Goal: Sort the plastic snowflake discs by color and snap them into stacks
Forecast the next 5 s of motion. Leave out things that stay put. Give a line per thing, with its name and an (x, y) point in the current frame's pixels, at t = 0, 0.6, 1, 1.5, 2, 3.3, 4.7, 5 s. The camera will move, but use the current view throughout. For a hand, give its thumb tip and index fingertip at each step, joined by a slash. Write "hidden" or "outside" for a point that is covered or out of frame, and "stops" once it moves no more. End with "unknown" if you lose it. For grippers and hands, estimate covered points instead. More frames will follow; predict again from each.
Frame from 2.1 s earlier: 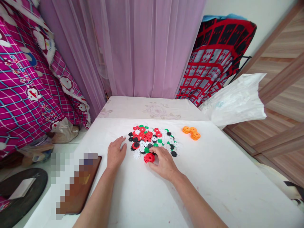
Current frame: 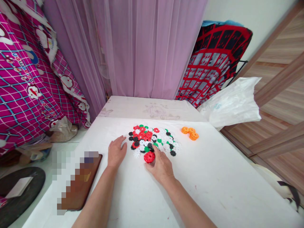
stack of red snowflake discs: (149, 157) (157, 157) (184, 142) (186, 141) (188, 141) (187, 136) stops
right hand: (148, 163)/(152, 145) (155, 159)/(159, 144) (181, 143)/(186, 135) (184, 142)/(188, 136) (189, 146)/(191, 141) (194, 144)/(191, 143) (189, 144)/(186, 141) (190, 146)/(187, 143)

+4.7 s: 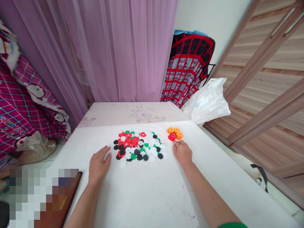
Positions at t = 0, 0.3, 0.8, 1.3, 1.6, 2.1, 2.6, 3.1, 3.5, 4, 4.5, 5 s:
red snowflake disc: hidden hidden hidden hidden hidden hidden hidden (126, 152) (126, 152) (123, 152) (132, 159) (132, 160)
left hand: (109, 153)/(110, 148) (109, 153)/(111, 148) (110, 154)/(112, 147) (119, 156)/(119, 150) (121, 157)/(120, 150) (124, 156)/(122, 150) (122, 155)/(123, 152) (120, 160)/(124, 156) (122, 163)/(127, 160) (120, 163)/(118, 159) stops
right hand: (175, 145)/(173, 142) (176, 146)/(173, 144) (150, 151)/(152, 142) (142, 156)/(139, 147) (129, 167)/(124, 156) (146, 152)/(143, 148) (138, 157)/(133, 152) (138, 161)/(135, 160) (141, 155)/(138, 157) (123, 154)/(121, 151) (134, 155)/(129, 154) (143, 161)/(141, 162)

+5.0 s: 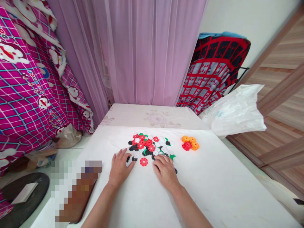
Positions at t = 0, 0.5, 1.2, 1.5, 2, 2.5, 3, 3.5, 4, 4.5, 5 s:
red snowflake disc: (152, 148) (152, 148) (152, 148) (146, 160) (144, 161) (145, 163) (146, 163) (146, 163) (146, 163) hidden hidden
red snowflake disc: hidden hidden hidden (148, 142) (148, 142) (148, 142) (148, 142) (149, 142) (152, 144) (147, 163) (146, 163)
right hand: (155, 165)/(152, 165) (152, 151)/(153, 145) (152, 150)/(151, 146) (146, 161)/(145, 158) (144, 163)/(142, 161) (145, 164)/(144, 162) (145, 165)/(144, 163) (150, 143)/(151, 140) (151, 146)/(151, 142) (145, 166)/(144, 161) unknown

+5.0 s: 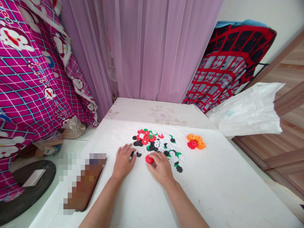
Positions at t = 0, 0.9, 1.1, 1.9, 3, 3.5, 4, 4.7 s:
red snowflake disc: (145, 141) (145, 141) (147, 141) (150, 158) (150, 159) (150, 159) (150, 159) hidden
red snowflake disc: hidden hidden hidden (153, 139) (153, 139) (153, 139) (151, 140) (153, 156)

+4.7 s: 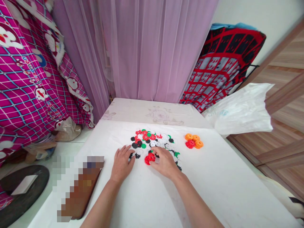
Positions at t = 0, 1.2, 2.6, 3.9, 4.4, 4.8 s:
red snowflake disc: hidden (157, 140) (151, 158) (149, 160) (149, 160) hidden
red snowflake disc: hidden (152, 137) (152, 137) (152, 138) (155, 143) (150, 159)
right hand: (154, 161)/(150, 151) (157, 141)/(155, 139) (152, 162)/(151, 158) (152, 140)/(153, 136) (155, 146)/(156, 141) (151, 162)/(150, 158)

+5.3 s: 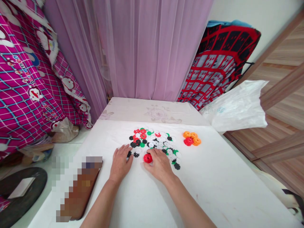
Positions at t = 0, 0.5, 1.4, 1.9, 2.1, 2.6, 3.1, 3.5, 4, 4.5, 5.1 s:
red snowflake disc: (158, 135) (158, 135) (157, 133) (152, 156) (150, 157) (148, 158) (148, 158) (148, 158) (148, 158) (148, 158) hidden
red snowflake disc: hidden hidden hidden hidden hidden (136, 139) (136, 139) (136, 139) (136, 139) (137, 140) (150, 155)
right hand: (146, 161)/(147, 155) (149, 153)/(149, 149) (156, 135)/(159, 133) (153, 159)/(153, 155) (150, 159)/(151, 157) (161, 161)/(157, 162) (159, 157)/(156, 158) (141, 146)/(134, 145) (144, 143)/(142, 143) (137, 145)/(137, 138) (149, 159)/(149, 155)

